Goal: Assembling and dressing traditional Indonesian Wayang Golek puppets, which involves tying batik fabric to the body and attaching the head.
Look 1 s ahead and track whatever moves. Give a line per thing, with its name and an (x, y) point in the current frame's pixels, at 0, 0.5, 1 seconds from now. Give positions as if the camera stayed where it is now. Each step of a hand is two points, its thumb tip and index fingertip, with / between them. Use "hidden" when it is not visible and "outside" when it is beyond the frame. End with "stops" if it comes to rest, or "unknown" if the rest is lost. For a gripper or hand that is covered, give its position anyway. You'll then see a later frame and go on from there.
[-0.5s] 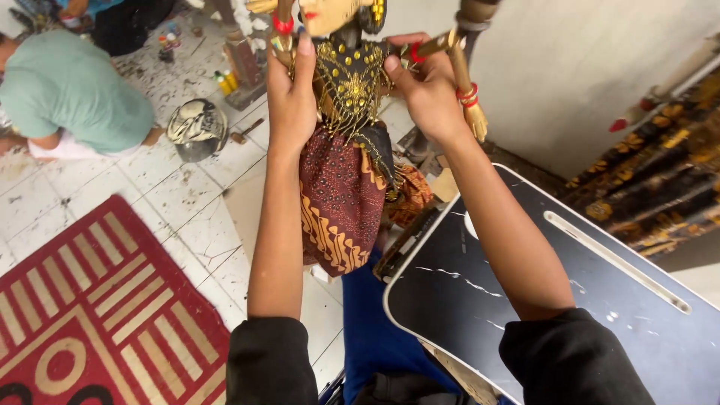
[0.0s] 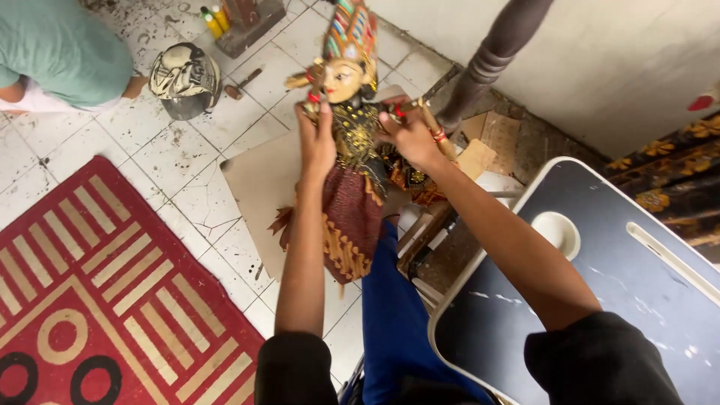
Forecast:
wayang golek puppet with colorful crown and maroon batik skirt: (352, 152) (367, 152) (373, 170)
left hand: (322, 101)/(316, 101) (352, 106)/(338, 112) (363, 134)/(356, 137)
right hand: (380, 112)/(383, 102) (389, 126)/(393, 120) (394, 147)/(395, 144)

